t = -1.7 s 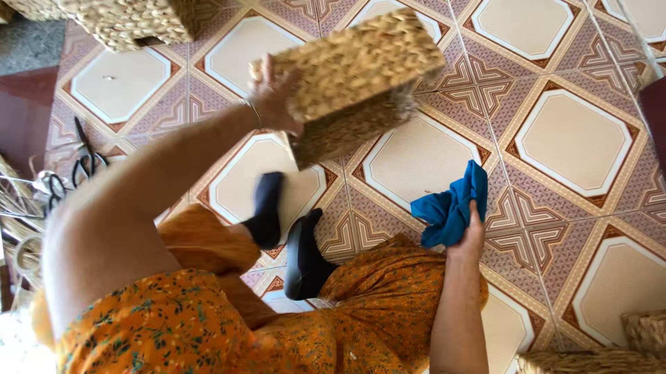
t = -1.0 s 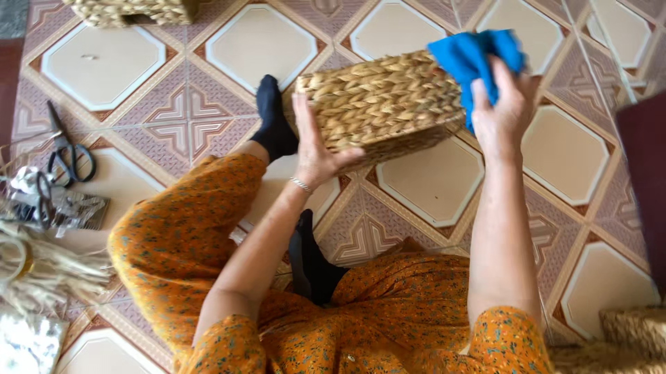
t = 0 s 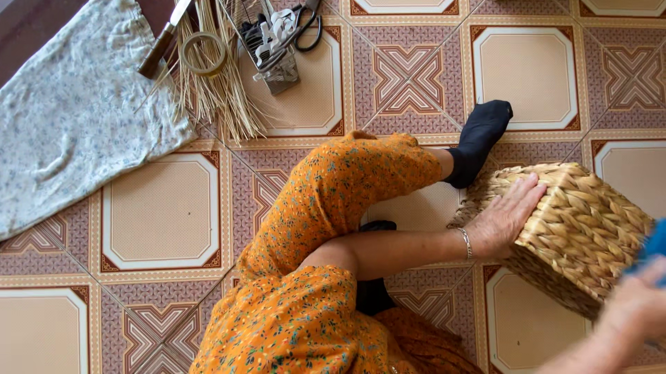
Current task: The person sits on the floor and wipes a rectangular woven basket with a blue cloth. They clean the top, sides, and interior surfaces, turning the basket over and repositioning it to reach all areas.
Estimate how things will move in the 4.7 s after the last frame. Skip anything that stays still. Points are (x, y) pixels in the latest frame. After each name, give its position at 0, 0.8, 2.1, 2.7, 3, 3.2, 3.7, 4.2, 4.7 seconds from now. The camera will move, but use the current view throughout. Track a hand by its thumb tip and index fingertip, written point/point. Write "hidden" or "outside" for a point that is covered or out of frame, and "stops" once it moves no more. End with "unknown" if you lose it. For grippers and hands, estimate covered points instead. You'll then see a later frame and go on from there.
rectangular woven basket: (567, 231) (629, 237) (633, 239) (618, 295) (561, 307) (560, 292) (557, 286) (549, 292) (568, 306)
blue cloth: (640, 212) outside (665, 223) outside outside outside (626, 360) (534, 279) (562, 261)
left hand: (516, 249)/(536, 189) (532, 230)/(549, 172) (526, 224)/(544, 170) (509, 285)/(552, 237) (497, 244)/(487, 228) (508, 257)/(501, 211) (496, 235)/(496, 211) (472, 232)/(480, 220) (478, 295)/(492, 230)

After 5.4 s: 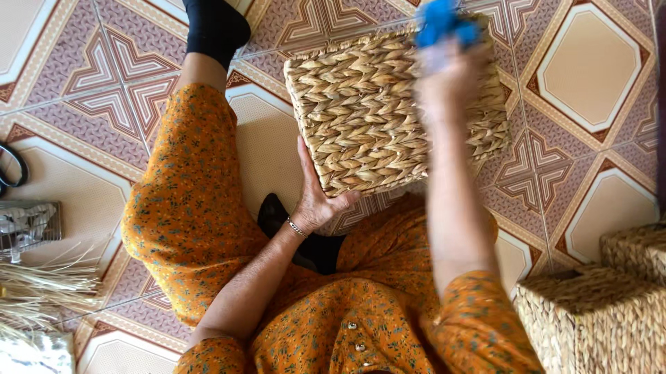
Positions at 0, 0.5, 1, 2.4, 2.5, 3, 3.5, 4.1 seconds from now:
rectangular woven basket: (395, 107) (394, 100) (401, 95) (400, 101) (404, 102) (400, 97) (405, 96) (401, 103)
blue cloth: (445, 25) (367, 59) (305, 82) (508, 110) (449, 117) (435, 131) (322, 179) (482, 111)
left hand: (358, 196)/(298, 138) (356, 194)/(296, 137) (356, 194)/(303, 136) (366, 190)/(305, 122) (365, 188)/(303, 122) (352, 183)/(302, 126) (355, 184)/(297, 124) (364, 186)/(306, 122)
right hand: (423, 50)/(430, 42) (383, 75)/(386, 57) (310, 109)/(313, 91) (492, 132)/(509, 116) (433, 150)/(447, 131) (439, 150)/(449, 136) (338, 194)/(340, 176) (466, 135)/(480, 123)

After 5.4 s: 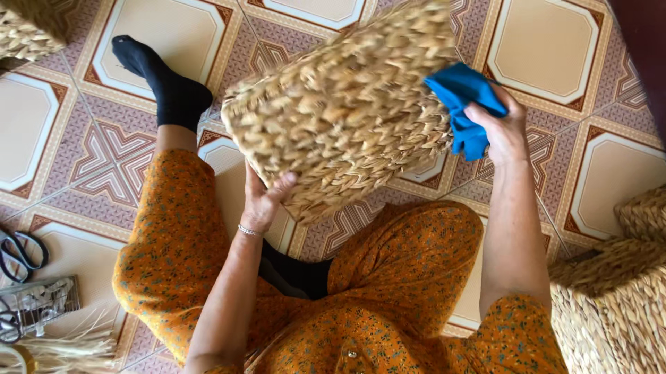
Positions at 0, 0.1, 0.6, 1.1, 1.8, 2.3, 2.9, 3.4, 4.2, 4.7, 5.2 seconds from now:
rectangular woven basket: (341, 112) (344, 94) (337, 80) (327, 67) (338, 68) (322, 95) (338, 63) (332, 81) (323, 75) (332, 85) (340, 64)
blue cloth: (463, 104) (467, 110) (497, 18) (259, 134) (269, 87) outside (246, 173) (345, 36) (278, 62) (388, 48) (273, 155)
left hand: (292, 178)/(260, 146) (298, 178)/(261, 143) (305, 186)/(224, 120) (311, 173)/(248, 119) (313, 177)/(229, 122) (307, 175)/(214, 129) (312, 178)/(234, 131) (309, 173)/(223, 126) (303, 171)/(214, 128) (311, 174)/(223, 128) (307, 161)/(219, 116)
right hand: (465, 108)/(479, 81) (467, 106)/(482, 82) (493, 42)/(505, 11) (265, 143)/(267, 126) (290, 94)/(297, 80) outside (252, 168)/(246, 157) (351, 57)/(360, 54) (294, 92)/(292, 76) (398, 59)/(409, 45) (285, 164)/(277, 156)

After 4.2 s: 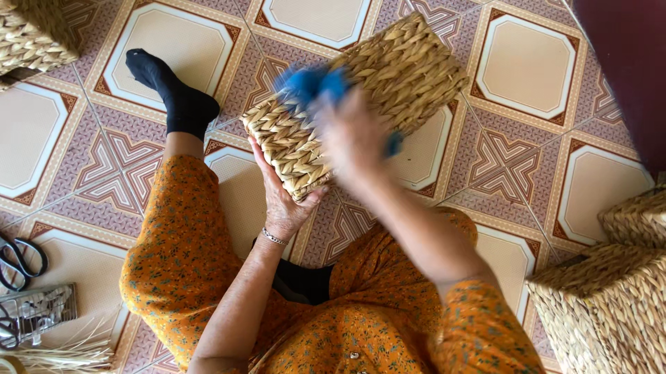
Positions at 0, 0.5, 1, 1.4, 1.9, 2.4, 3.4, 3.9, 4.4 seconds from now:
rectangular woven basket: (356, 104) (364, 113) (371, 96) (376, 113) (358, 120) (324, 102) (333, 103) (346, 90) (355, 81)
blue cloth: (315, 89) (416, 86) (307, 170) (446, 106) (475, 85) (444, 44) (431, 49) outside (335, 85)
left hand: (328, 188)/(249, 142) (336, 192)/(259, 141) (333, 179)/(253, 132) (342, 193)/(273, 140) (293, 196)/(255, 162) (276, 209)/(268, 178) (271, 64)/(288, 79) (281, 69)/(295, 84) (303, 48)/(312, 48)
right hand: (326, 117)/(326, 102) (423, 97)/(435, 86) (315, 179)/(312, 170) (457, 121)/(462, 110) (489, 79)/(478, 81) (467, 54)/(464, 41) (427, 83)/(437, 54) outside (339, 118)/(355, 109)

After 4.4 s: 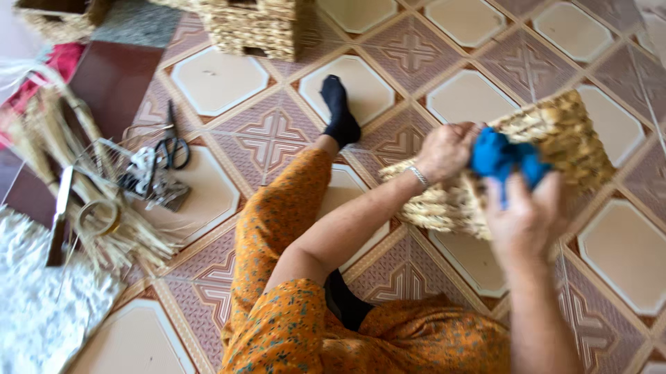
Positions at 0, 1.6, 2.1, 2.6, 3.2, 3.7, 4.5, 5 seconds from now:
rectangular woven basket: (505, 166) (488, 226) (468, 219) (483, 216) (507, 147) (499, 178) (491, 169) (499, 158)
blue cloth: (507, 159) (530, 221) (511, 215) (541, 179) (454, 198) (594, 112) (601, 98) (500, 138)
left hand: (483, 128)/(480, 132) (541, 160)/(532, 170) (546, 198)/(527, 188) (505, 167)/(510, 155) (454, 106)/(448, 123) (483, 134)/(476, 149) (474, 122)/(467, 141) (459, 116)/(455, 135)
right hand: (494, 182)/(513, 181) (488, 177)/(498, 175) (469, 165)/(479, 163) (560, 151)/(562, 148) (453, 204)/(460, 196) (564, 132)/(584, 133) (574, 119)/(588, 128) (511, 146)/(527, 156)

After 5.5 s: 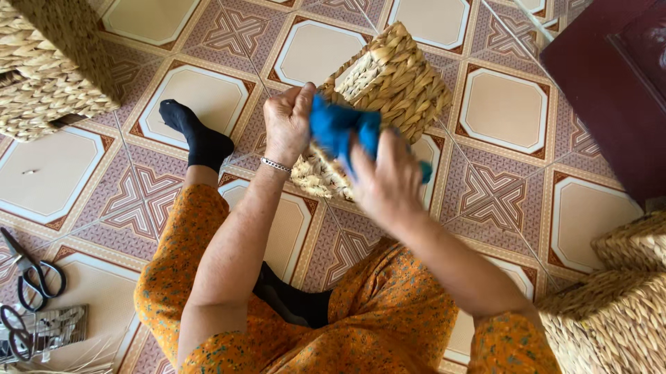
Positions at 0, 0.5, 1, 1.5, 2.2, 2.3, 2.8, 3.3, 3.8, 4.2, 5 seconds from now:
rectangular woven basket: (369, 109) (390, 159) (360, 158) (366, 172) (364, 172) (364, 172) (364, 173) (359, 186) (308, 180) (309, 176) (323, 190)
blue cloth: (346, 130) (513, 170) (411, 194) (415, 134) (406, 230) (427, 172) (404, 190) (404, 280) (353, 114) (386, 159) (383, 153)
left hand: (306, 87)/(312, 105) (379, 188)/(369, 175) (317, 230)/(310, 220) (361, 257)/(360, 244) (362, 257)/(355, 249) (362, 258)/(356, 248) (364, 255)/(357, 246) (309, 236)/(303, 240) (263, 233)/(245, 204) (255, 226)/(246, 195) (264, 226)/(244, 205)
right hand: (347, 141)/(358, 125) (519, 180)/(516, 173) (415, 213)/(421, 200) (424, 132)/(432, 129) (421, 222)/(424, 217) (437, 172)/(439, 168) (408, 198)/(413, 192) (414, 271)/(406, 258) (354, 128)/(356, 108) (391, 169)/(389, 158) (387, 164)/(387, 154)

